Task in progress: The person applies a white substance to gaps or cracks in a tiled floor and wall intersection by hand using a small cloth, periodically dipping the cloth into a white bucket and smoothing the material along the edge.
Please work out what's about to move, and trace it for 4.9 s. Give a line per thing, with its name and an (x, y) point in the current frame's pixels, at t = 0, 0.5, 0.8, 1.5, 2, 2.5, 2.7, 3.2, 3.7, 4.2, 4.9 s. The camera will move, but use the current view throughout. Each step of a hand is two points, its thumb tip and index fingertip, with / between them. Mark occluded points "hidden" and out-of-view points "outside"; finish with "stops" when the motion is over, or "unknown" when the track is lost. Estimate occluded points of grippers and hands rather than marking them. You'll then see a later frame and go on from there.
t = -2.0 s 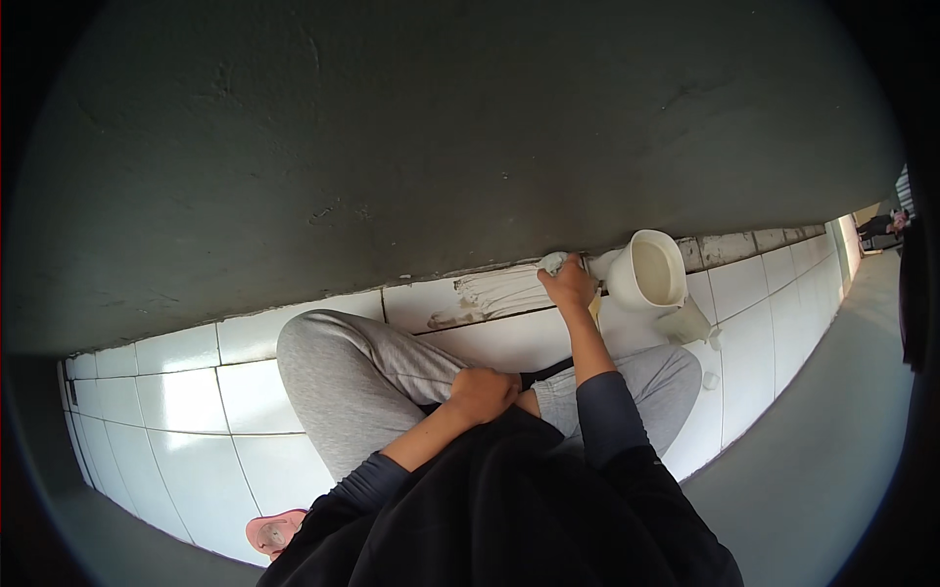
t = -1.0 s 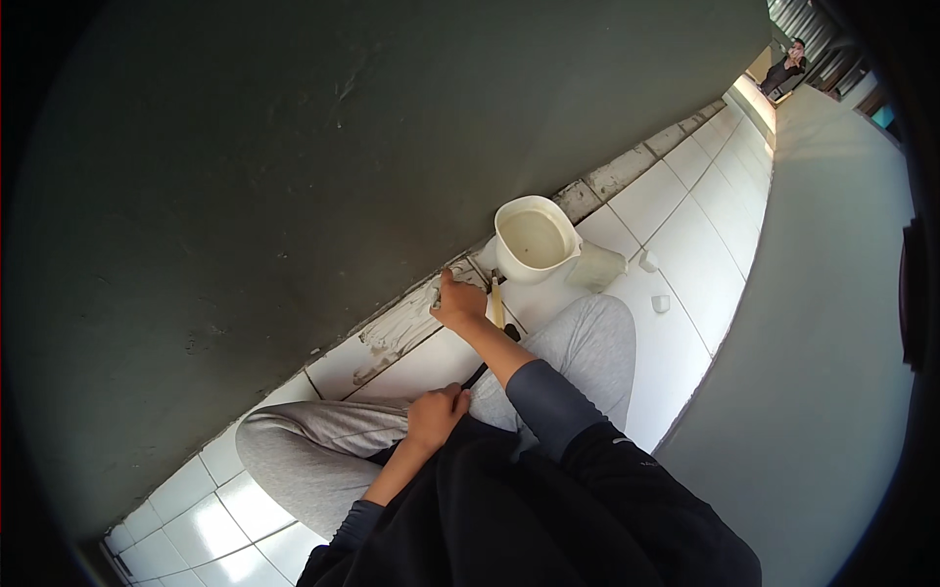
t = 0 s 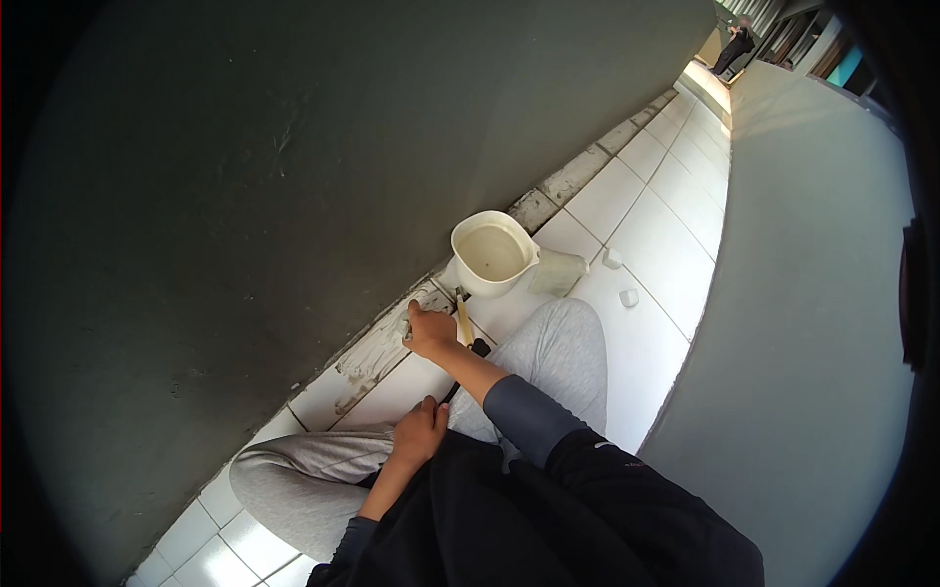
left hand: (444, 405)/(433, 410) (443, 414)/(430, 418) (443, 430)/(433, 425) (437, 455)/(445, 427) (438, 453)/(443, 427) (444, 454)/(451, 431) (442, 454)/(445, 433) (446, 450)/(447, 433) (435, 454)/(425, 448) stops

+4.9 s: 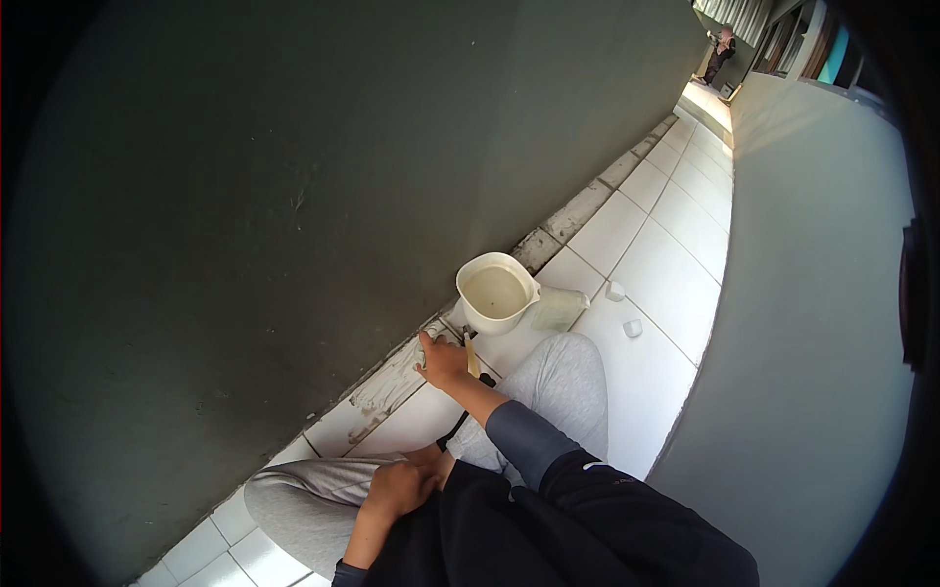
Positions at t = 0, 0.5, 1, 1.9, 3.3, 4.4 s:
small grayish-white cloth: (421, 358) (423, 358) (421, 358) (422, 357) (415, 362) (403, 371)
right hand: (418, 365)/(425, 335) (418, 365)/(425, 336) (417, 366)/(424, 336) (418, 365)/(425, 335) (411, 368)/(416, 344) (399, 373)/(403, 353)

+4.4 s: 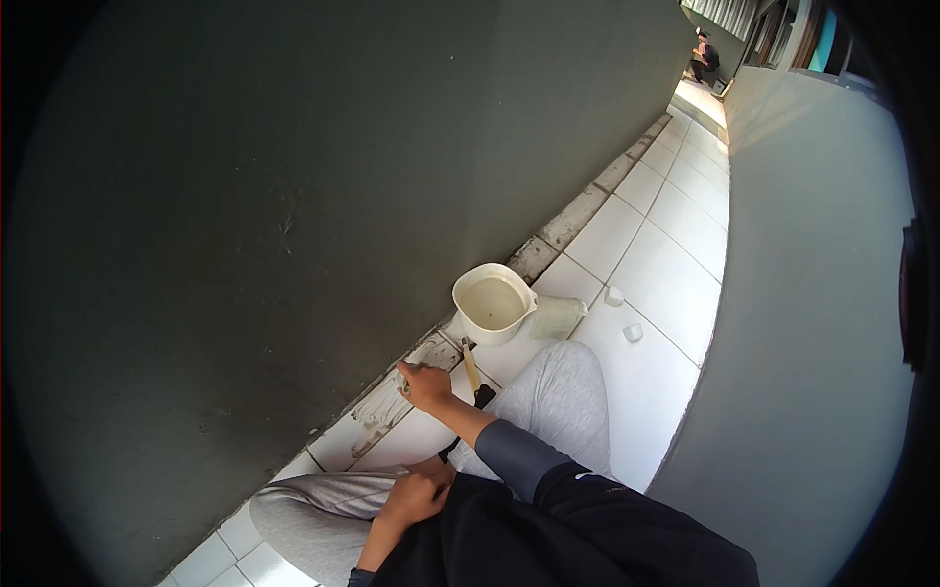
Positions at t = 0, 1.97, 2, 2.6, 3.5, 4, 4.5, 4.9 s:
small grayish-white cloth: (404, 384) (440, 350) (437, 353) (426, 359) (408, 378) (389, 382) (388, 389) (413, 351)
left hand: (449, 489)/(452, 476) (455, 477)/(450, 476) stops
right hand: (400, 386)/(404, 367) (432, 359)/(436, 337) (428, 362)/(431, 340) (420, 368)/(424, 344) (409, 385)/(409, 361) (393, 392)/(400, 365) (390, 395)/(396, 367) (414, 364)/(423, 341)

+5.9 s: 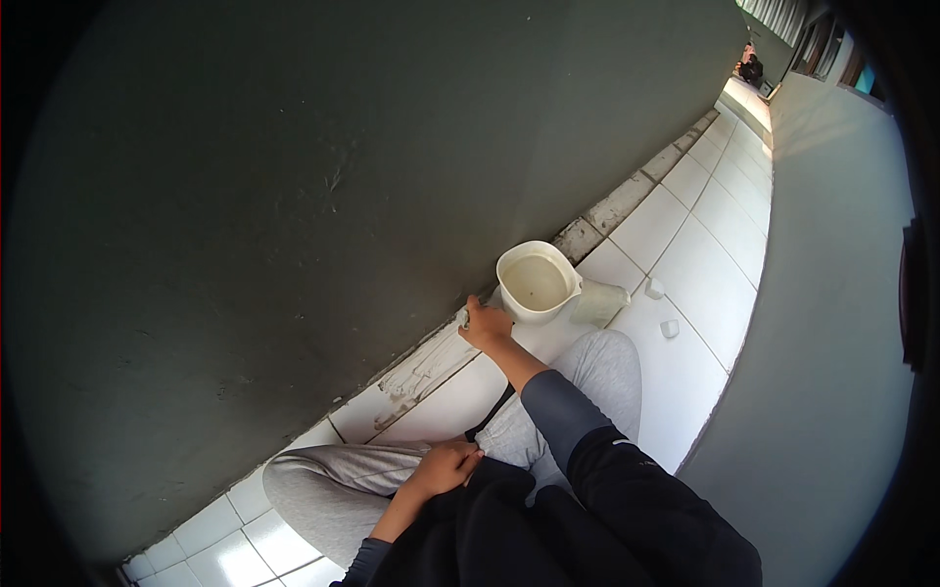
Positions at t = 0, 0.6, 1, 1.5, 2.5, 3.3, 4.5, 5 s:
small grayish-white cloth: (463, 317) (468, 308) (454, 323) (455, 320) (423, 349) (477, 314) (490, 325) (495, 322)
right hand: (458, 331)/(469, 309) (464, 323)/(480, 300) (448, 338)/(467, 312) (450, 335)/(469, 312) (426, 361)/(440, 332) (468, 330)/(484, 303) (483, 338)/(501, 318) (487, 334)/(505, 313)

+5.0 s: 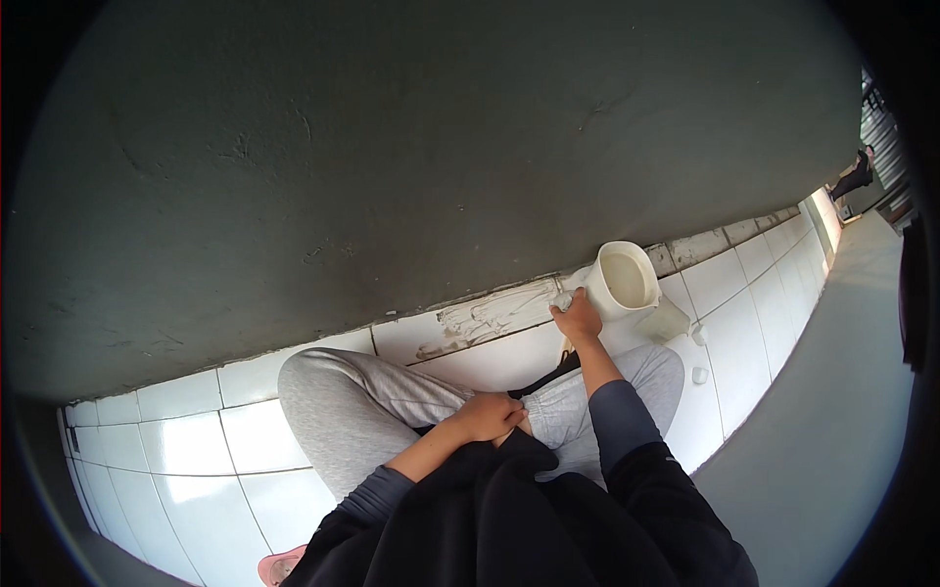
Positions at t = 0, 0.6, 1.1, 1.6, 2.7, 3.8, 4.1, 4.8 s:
small grayish-white cloth: (562, 301) (557, 303) (531, 309) (486, 323) (472, 333) (486, 316) (518, 306) (537, 305)
right hand: (551, 308)/(574, 296) (546, 311)/(570, 298) (520, 318)/(544, 302) (481, 332)/(504, 312) (472, 335)/(487, 311) (482, 322)/(502, 305) (509, 316)/(526, 298) (528, 313)/(543, 293)

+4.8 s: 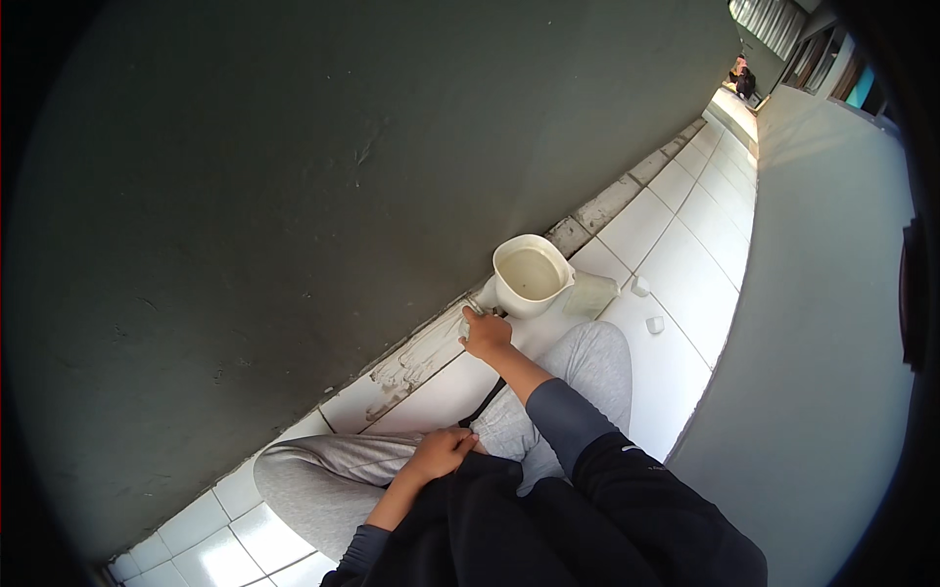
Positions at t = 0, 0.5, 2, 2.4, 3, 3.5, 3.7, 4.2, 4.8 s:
small grayish-white cloth: (464, 329) (433, 353) (468, 310) (427, 342) (420, 335) (414, 337) (461, 306) (440, 345) (428, 358)
right hand: (458, 340)/(466, 316) (432, 363)/(439, 339) (459, 320)/(469, 296) (427, 349)/(437, 322) (421, 349)/(435, 321) (414, 349)/(432, 323) (451, 321)/(472, 298) (441, 358)/(450, 331) (431, 366)/(440, 341)

